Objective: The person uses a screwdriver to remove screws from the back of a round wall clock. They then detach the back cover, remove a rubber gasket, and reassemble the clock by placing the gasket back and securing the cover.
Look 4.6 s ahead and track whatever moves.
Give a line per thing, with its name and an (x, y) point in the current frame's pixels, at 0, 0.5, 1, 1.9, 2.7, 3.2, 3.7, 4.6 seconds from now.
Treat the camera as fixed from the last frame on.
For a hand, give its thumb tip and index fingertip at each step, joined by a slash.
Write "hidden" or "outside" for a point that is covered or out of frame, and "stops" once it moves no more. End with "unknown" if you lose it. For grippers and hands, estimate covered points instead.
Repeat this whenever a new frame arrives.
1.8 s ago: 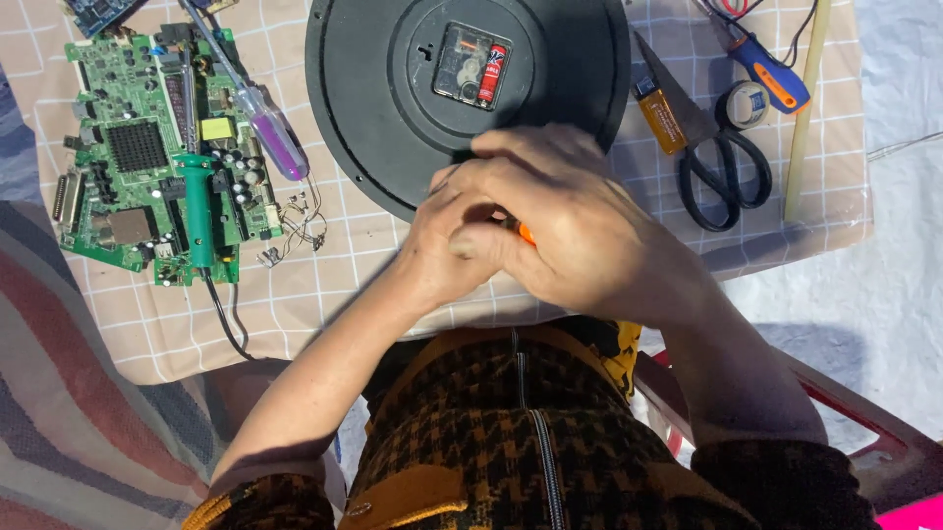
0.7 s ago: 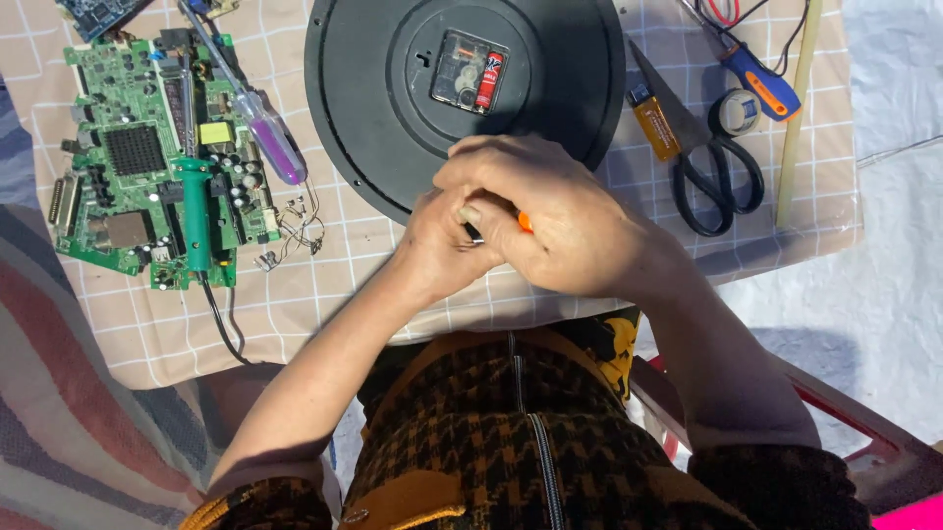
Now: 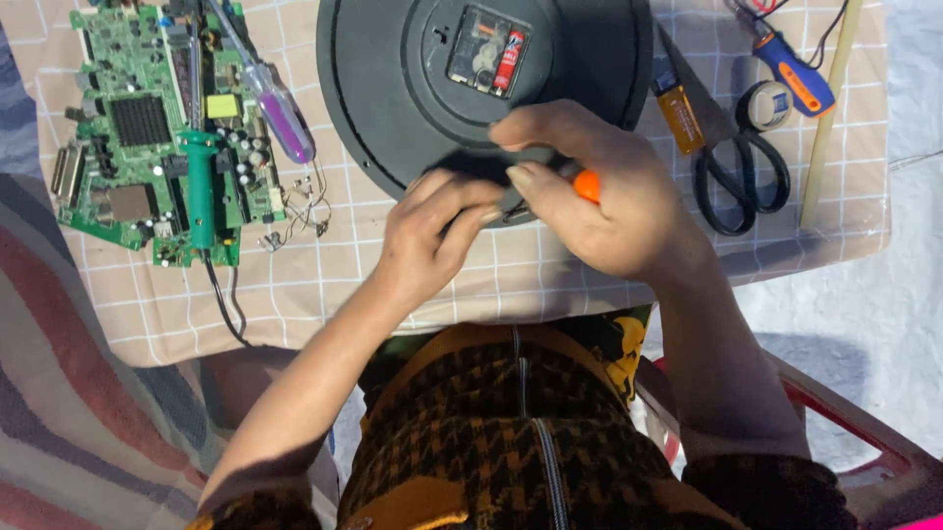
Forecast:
orange and black screwdriver: (557, 180) (597, 250) (609, 264) (580, 244) (576, 223) (579, 226) (586, 215) (575, 222)
left hand: (501, 215)/(503, 203) (391, 189)/(349, 155) (339, 60)/(318, 34) (388, 75)/(360, 49) stops
right hand: (523, 165)/(508, 135) (602, 237)/(586, 195) (616, 275)/(622, 247) (591, 260)/(589, 217) (583, 247)/(632, 226) (588, 239)/(633, 232) (603, 228)/(643, 227) (590, 242)/(616, 218)

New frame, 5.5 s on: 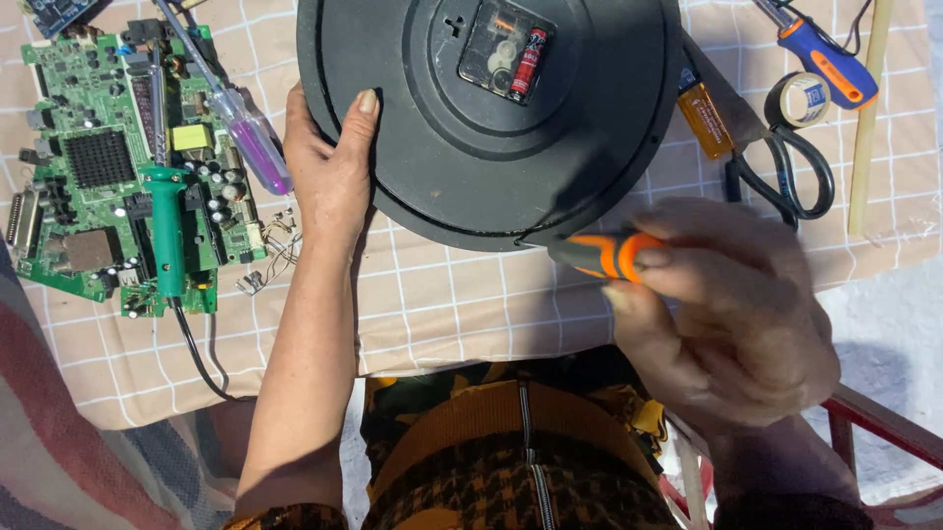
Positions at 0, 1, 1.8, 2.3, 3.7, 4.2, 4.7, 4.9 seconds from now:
orange and black screwdriver: (597, 255) (595, 253) (595, 259) (594, 262) (586, 270) (593, 266) (593, 264) (603, 259)
right hand: (621, 273)/(662, 257) (632, 283)/(664, 256) (605, 269)/(656, 256) (614, 295)/(658, 267) (633, 326)/(637, 280) (636, 303)/(647, 276) (613, 315)/(650, 279) (604, 284)/(670, 264)

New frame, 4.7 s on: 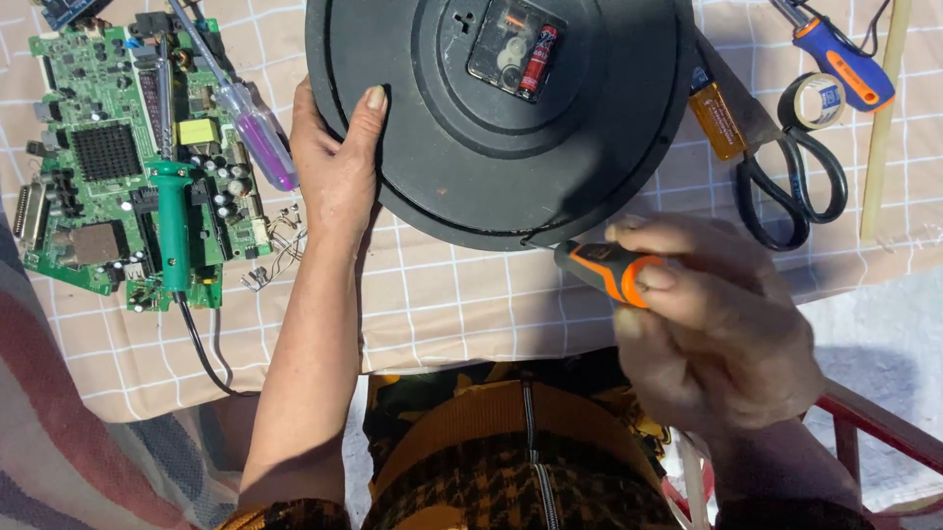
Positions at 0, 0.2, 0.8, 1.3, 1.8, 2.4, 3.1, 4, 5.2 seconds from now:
orange and black screwdriver: (601, 266) (611, 261) (610, 265) (621, 260) (629, 247) (608, 264) (614, 256) (604, 266) (620, 255)
right hand: (620, 319)/(659, 283) (611, 286)/(680, 268) (625, 299)/(676, 277) (649, 290)/(672, 232) (660, 272)/(706, 241) (644, 303)/(680, 269) (601, 290)/(681, 265) (593, 312)/(653, 273) (652, 291)/(699, 249)

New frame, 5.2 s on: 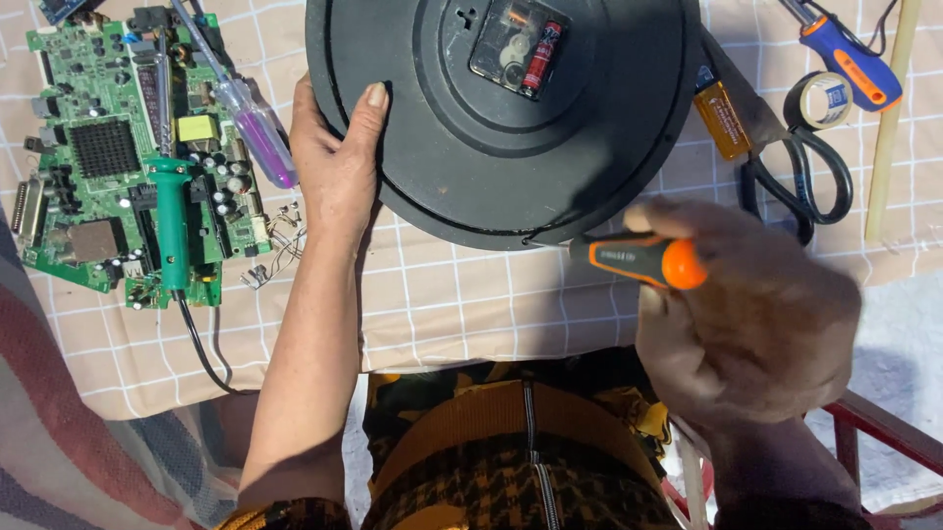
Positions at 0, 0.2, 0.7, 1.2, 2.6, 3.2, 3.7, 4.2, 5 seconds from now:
orange and black screwdriver: (623, 256) (612, 271) (604, 277) (624, 261) (620, 255) (622, 256) (615, 257) (614, 263) (604, 278)
left hand: (378, 86)/(346, 59) (380, 86)/(346, 58) (378, 86)/(340, 57) (379, 87)/(344, 59) (382, 86)/(348, 59) (379, 86)/(349, 60) (380, 88)/(350, 61) (381, 88)/(328, 64) (382, 86)/(346, 59)
right hand: (655, 293)/(704, 251) (599, 316)/(682, 291) (599, 325)/(658, 297) (619, 288)/(705, 274) (610, 291)/(693, 258) (623, 284)/(695, 265) (619, 291)/(675, 266) (622, 290)/(682, 270) (602, 337)/(666, 292)

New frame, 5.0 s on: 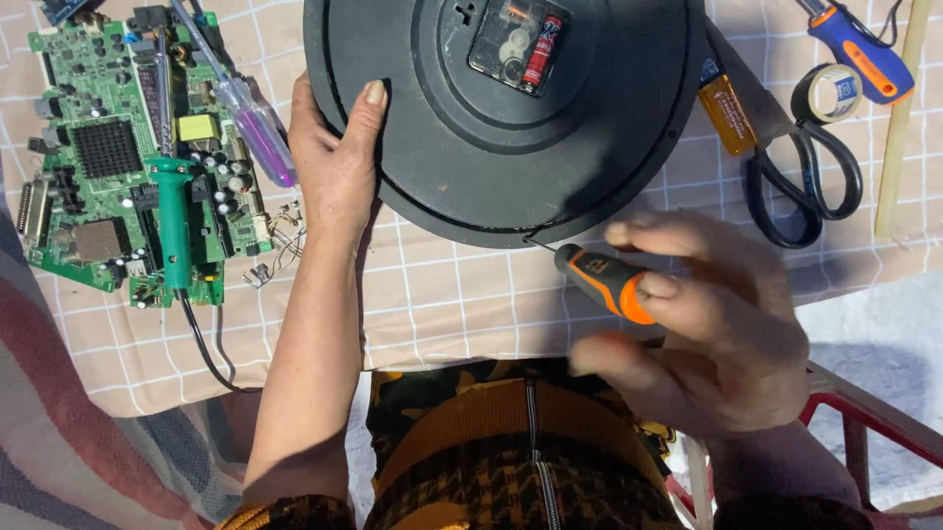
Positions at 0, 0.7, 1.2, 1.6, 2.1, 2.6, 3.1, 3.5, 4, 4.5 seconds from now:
round black wall clock: (504, 47) (503, 48) (504, 47) (505, 47) (502, 48) (504, 51) (506, 47) (505, 49) (523, 0) outside
orange and black screwdriver: (598, 277) (618, 253) (615, 252) (619, 240) (605, 261) (716, 279) (652, 277) (637, 282) (673, 308) (645, 306)
left hand: (376, 83)/(341, 56) (374, 83)/(344, 57) (376, 85)/(343, 58) (376, 85)/(345, 56) (376, 85)/(347, 57) (377, 87)/(347, 61) (378, 83)/(348, 59) (378, 85)/(344, 58) (306, 70)/(318, 58) (387, 205)/(404, 220)
right hand: (597, 336)/(660, 291) (652, 274)/(665, 234) (655, 290)/(654, 267) (644, 269)/(668, 248) (644, 288)/(650, 257) (787, 302)/(726, 237) (668, 311)/(740, 277) (690, 312)/(693, 277) (695, 215)/(676, 204) (656, 204)/(659, 189)

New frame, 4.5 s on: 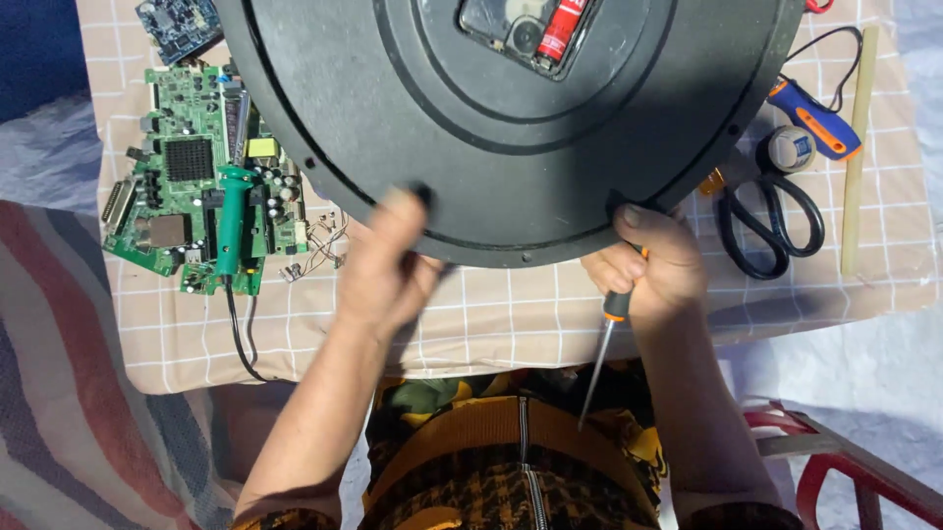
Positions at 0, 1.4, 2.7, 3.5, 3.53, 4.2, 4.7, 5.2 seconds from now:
round black wall clock: (516, 7) (513, 24) (514, 35) (450, 57) (451, 59) (465, 75) (507, 89) (456, 126)
orange and black screwdriver: (617, 302) (596, 447) (613, 379) (683, 230) (682, 231) (634, 235) stops
left hand: (410, 197)/(422, 212) (482, 240)/(503, 248) (469, 215)/(482, 210) (404, 207)/(394, 194) (404, 207)/(394, 194) (408, 222)/(389, 198) (407, 238)/(394, 194) (388, 261)/(370, 233)
right hand: (628, 218)/(627, 202) (639, 201)/(624, 174) (625, 201)/(616, 187) (650, 152)/(664, 130) (645, 153)/(662, 123) (671, 127)/(672, 108) (731, 132)/(716, 124) (667, 196)/(657, 195)

